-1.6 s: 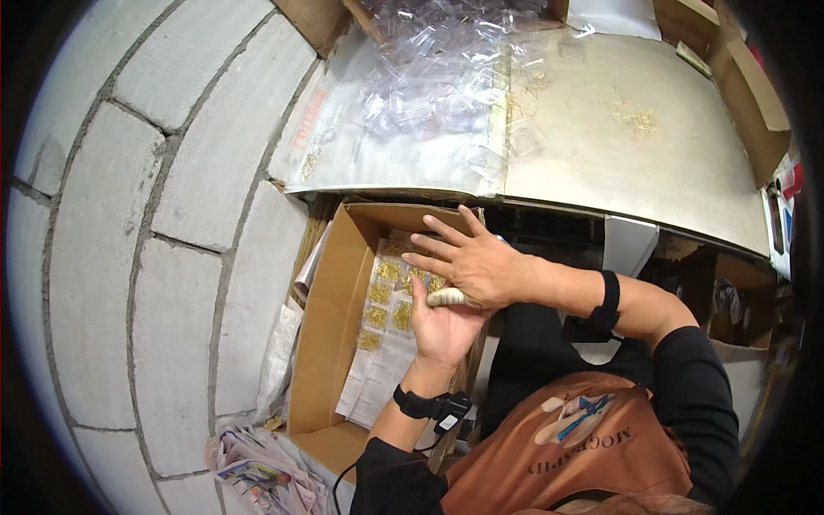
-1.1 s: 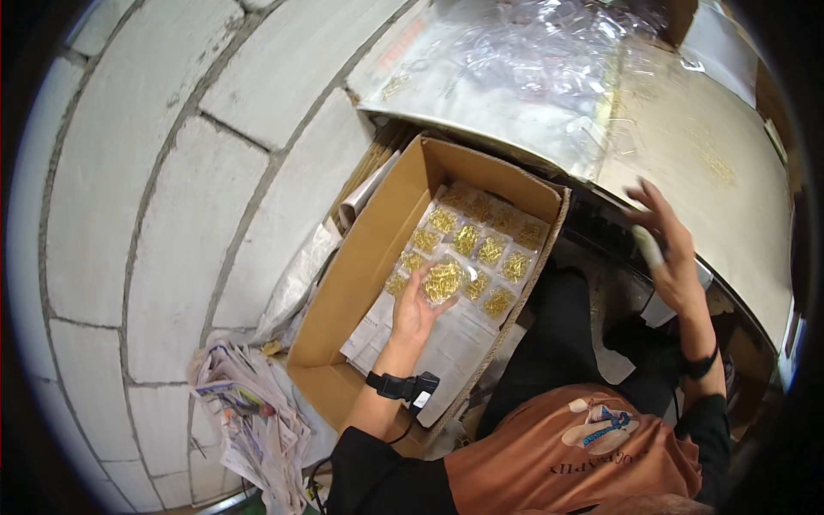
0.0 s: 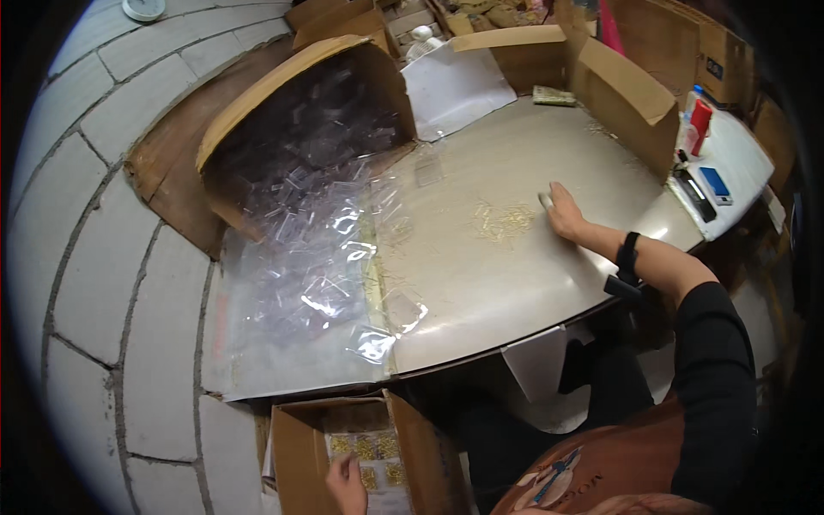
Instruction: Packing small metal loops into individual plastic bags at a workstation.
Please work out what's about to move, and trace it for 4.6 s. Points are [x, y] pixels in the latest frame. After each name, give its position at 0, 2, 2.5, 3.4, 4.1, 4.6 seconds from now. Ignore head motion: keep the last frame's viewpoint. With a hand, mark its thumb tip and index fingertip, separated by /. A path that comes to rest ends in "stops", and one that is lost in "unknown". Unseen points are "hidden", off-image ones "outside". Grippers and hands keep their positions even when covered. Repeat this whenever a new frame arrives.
clear plastic clamshell pack: hidden [469, 335] [499, 427] [537, 412] [511, 420] hidden
pile of gold metal loops: [503, 220] [505, 274] [487, 294] [536, 413] [508, 424] hidden
left hand: [360, 461]/[357, 455] [452, 341]/[433, 325] [488, 430]/[483, 415] [512, 400]/[529, 394] [499, 405]/[506, 401] [495, 406]/[502, 402]
right hand: [537, 201]/[543, 187] [518, 266]/[526, 235] [482, 276]/[472, 259] [568, 395]/[547, 381] [614, 191]/[601, 158] [542, 181]/[544, 158]

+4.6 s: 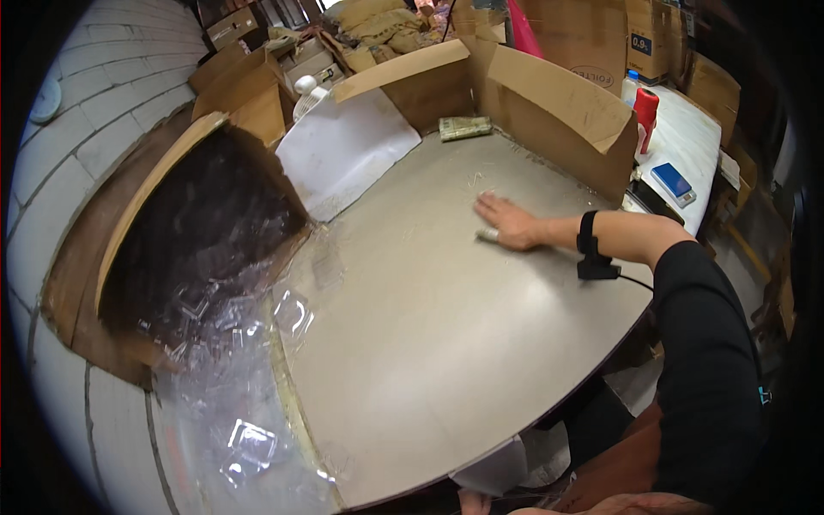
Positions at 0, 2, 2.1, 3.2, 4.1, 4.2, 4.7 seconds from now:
clear plastic clamshell pack: hidden [522, 507] [522, 506] [506, 499] [509, 506] [511, 502] [496, 501]
pile of gold metal loops: hidden [520, 507] [521, 507] [505, 502] [507, 507] [510, 502] [498, 509]
left hand: [474, 476]/[481, 470] [495, 493]/[516, 488] [496, 493]/[517, 488] [476, 498]/[494, 484] [482, 495]/[494, 483] [483, 495]/[496, 483] [471, 497]/[482, 484]
right hand: [478, 235]/[478, 204] [519, 489]/[515, 487] [519, 489]/[515, 487] [505, 488]/[497, 469] [513, 513]/[501, 498] [511, 511]/[496, 494] [517, 514]/[497, 502]

